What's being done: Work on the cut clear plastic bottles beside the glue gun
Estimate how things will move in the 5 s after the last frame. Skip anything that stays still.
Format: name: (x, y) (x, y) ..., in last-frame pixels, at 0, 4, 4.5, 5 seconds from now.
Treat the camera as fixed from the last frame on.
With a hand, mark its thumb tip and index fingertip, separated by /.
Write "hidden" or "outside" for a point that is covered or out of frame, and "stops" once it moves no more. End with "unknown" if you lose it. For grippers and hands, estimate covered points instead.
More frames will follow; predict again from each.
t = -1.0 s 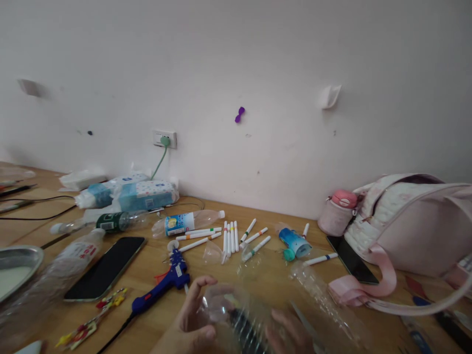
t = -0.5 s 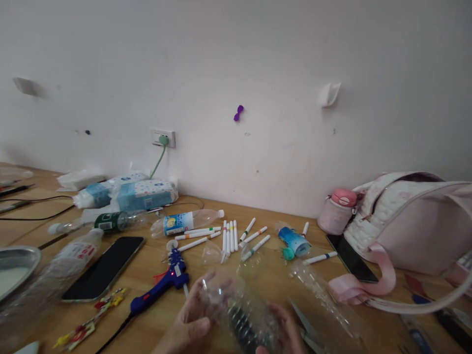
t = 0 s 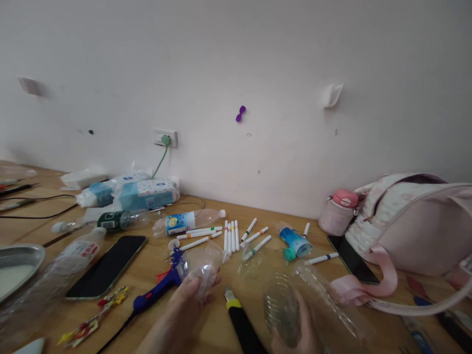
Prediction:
clear ribbed plastic bottle body: (274, 297) (284, 294) stops
short clear cut bottle end: (202, 268) (217, 247) (223, 262) (179, 243)
left hand: (194, 277)/(209, 268) (223, 248)/(226, 249) (224, 250)/(231, 258) (203, 245)/(210, 241)
right hand: (284, 319)/(291, 290) (295, 297)/(291, 291) (244, 245)/(250, 242) (248, 228)/(251, 226)

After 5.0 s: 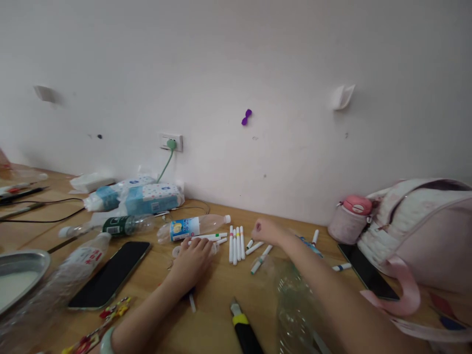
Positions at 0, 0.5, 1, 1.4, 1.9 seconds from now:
clear ribbed plastic bottle body: (296, 308) (296, 308) (296, 308) (305, 317) (313, 315)
short clear cut bottle end: (184, 252) (193, 253) (201, 254) (208, 255) (208, 255)
left hand: (209, 254)/(215, 249) (217, 261)/(223, 251) (226, 268)/(230, 261) (238, 286)/(242, 290) (233, 278)/(235, 285)
right hand: (255, 236)/(258, 234) (304, 268)/(300, 257) (329, 281)/(319, 268) (328, 346)/(321, 341) (341, 306)/(324, 293)

